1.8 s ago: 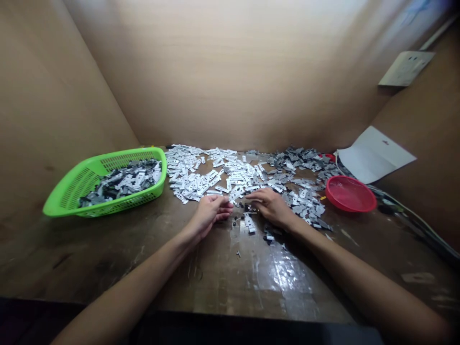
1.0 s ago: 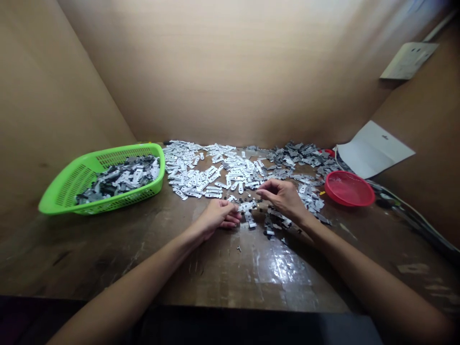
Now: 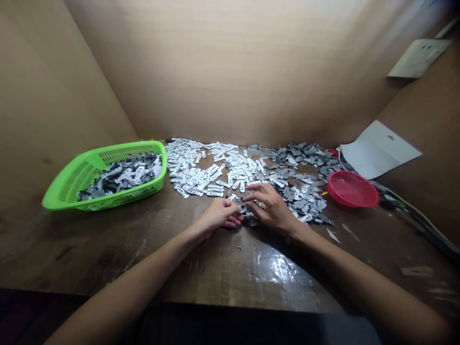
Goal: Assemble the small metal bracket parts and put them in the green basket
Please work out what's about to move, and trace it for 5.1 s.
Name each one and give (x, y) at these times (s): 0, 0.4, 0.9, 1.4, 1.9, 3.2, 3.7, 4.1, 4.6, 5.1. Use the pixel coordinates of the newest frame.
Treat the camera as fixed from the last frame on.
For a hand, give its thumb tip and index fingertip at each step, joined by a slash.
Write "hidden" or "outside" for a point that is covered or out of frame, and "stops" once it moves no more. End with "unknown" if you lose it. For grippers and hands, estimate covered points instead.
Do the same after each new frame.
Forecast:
silver metal cover plate: hidden hidden hidden hidden hidden (260, 187) (250, 205) stops
right hand: (251, 204)/(245, 203) (247, 210)/(245, 212) (248, 209)/(244, 210) (249, 212)/(242, 212) (249, 213)/(244, 212) (272, 187)/(268, 184) (258, 200)/(258, 200) (258, 202)/(257, 202) (258, 203)/(257, 203) (258, 198)/(257, 199)

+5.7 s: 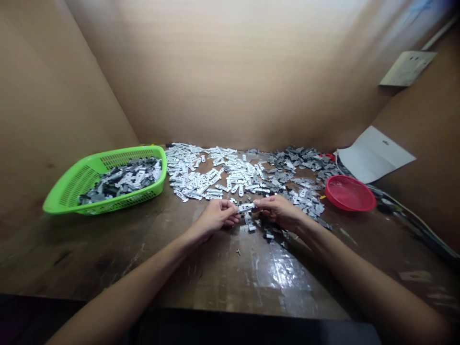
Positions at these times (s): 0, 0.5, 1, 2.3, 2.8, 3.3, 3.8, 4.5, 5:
grey metal bracket plate: hidden hidden hidden hidden hidden (270, 219) (249, 204) (252, 211) (253, 211)
left hand: (241, 208)/(238, 214) (243, 208)/(238, 210) (242, 207)/(241, 211) (263, 198)/(262, 196) (261, 228)/(257, 226) (273, 230)/(265, 225) (246, 208)/(241, 211) (249, 212)/(243, 218) (251, 212)/(245, 218)
right hand: (257, 203)/(255, 211) (251, 204)/(253, 211) (250, 204)/(250, 210) (312, 186)/(304, 186) (278, 211)/(272, 208) (279, 213)/(270, 210) (298, 194)/(295, 192) (270, 196)/(269, 190) (291, 188)/(287, 186)

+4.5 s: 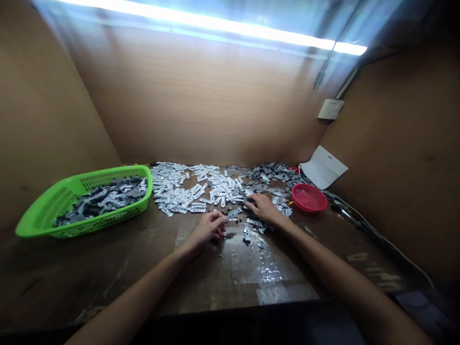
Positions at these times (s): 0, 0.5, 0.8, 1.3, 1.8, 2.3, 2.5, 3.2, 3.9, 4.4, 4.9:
grey metal bracket plate: (231, 217) (233, 217) (233, 217) (233, 217) (235, 222) (234, 221) (233, 222) (236, 226) (236, 225) (237, 230) (236, 229)
left hand: (229, 218)/(225, 224) (230, 218)/(226, 224) (229, 216)/(226, 222) (230, 218)/(227, 224) (231, 224)/(227, 230) (230, 223)/(227, 228) (230, 223)/(227, 228) (231, 227)/(227, 232) stops
right hand: (247, 204)/(247, 200) (265, 197)/(262, 196) (263, 199)/(261, 199) (259, 202)/(257, 202) (246, 214)/(244, 213) (242, 220)/(242, 220) (242, 221)/(241, 221) (242, 199)/(241, 201) (252, 206)/(250, 204) (245, 218)/(245, 216) (241, 218)/(238, 220)

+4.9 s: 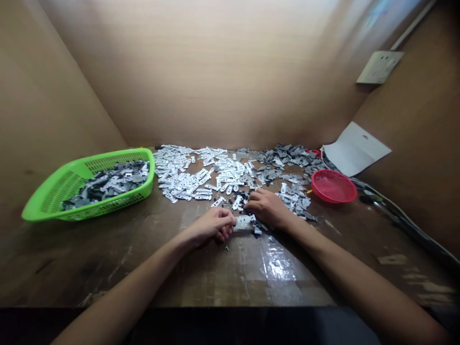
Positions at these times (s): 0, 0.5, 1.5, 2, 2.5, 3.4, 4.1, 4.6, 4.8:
grey metal bracket plate: (243, 221) (243, 220) (234, 221) (233, 219) (237, 215) stops
silver metal cover plate: hidden hidden hidden hidden hidden hidden (257, 186) (249, 194) (245, 202)
right hand: (249, 208)/(246, 209) (256, 205)/(250, 203) (241, 225)/(238, 221) (242, 221)/(238, 221) (259, 195)/(255, 193) (268, 186)/(265, 187) (266, 186)/(261, 187) (259, 194)/(256, 192) (254, 201)/(253, 199)

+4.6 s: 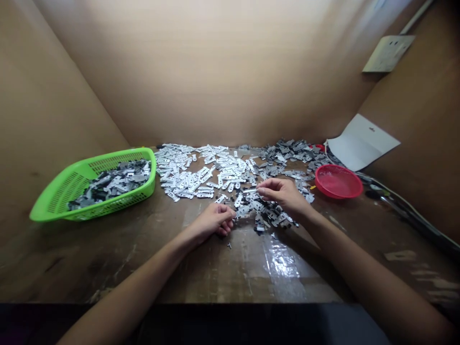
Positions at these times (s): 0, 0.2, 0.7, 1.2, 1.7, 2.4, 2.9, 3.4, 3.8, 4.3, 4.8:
grey metal bracket plate: (241, 212) (242, 213) (242, 215) (241, 214) (242, 210) (238, 210) (238, 208) (165, 166) hidden hidden hidden
silver metal cover plate: (250, 191) (247, 199) (243, 209) (241, 209) (242, 207) (238, 208) (238, 206) (165, 165) hidden hidden hidden
left hand: (237, 214)/(234, 220) (237, 214)/(234, 220) (238, 215)/(235, 220) (237, 213)/(234, 219) (237, 210)/(234, 216) (240, 212)/(240, 214) (240, 211)/(240, 214) (164, 169)/(168, 168) (187, 174)/(197, 170) (231, 198)/(234, 198) (236, 205)/(237, 208)
right hand: (260, 191)/(258, 189) (256, 198)/(254, 197) (251, 204)/(251, 205) (250, 203)/(250, 203) (251, 200)/(255, 207) (245, 202)/(242, 208) (245, 207)/(251, 213) (274, 183)/(272, 185) (272, 188)/(271, 190) (262, 197)/(263, 193) (259, 190)/(257, 184)

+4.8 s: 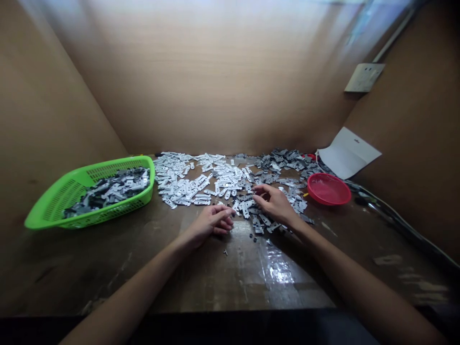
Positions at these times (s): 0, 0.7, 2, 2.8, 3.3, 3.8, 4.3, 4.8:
grey metal bracket plate: hidden (254, 199) (237, 219) stops
right hand: (254, 197)/(252, 192) (259, 202)/(258, 202) (248, 210)/(248, 211) (248, 216)/(247, 216) stops

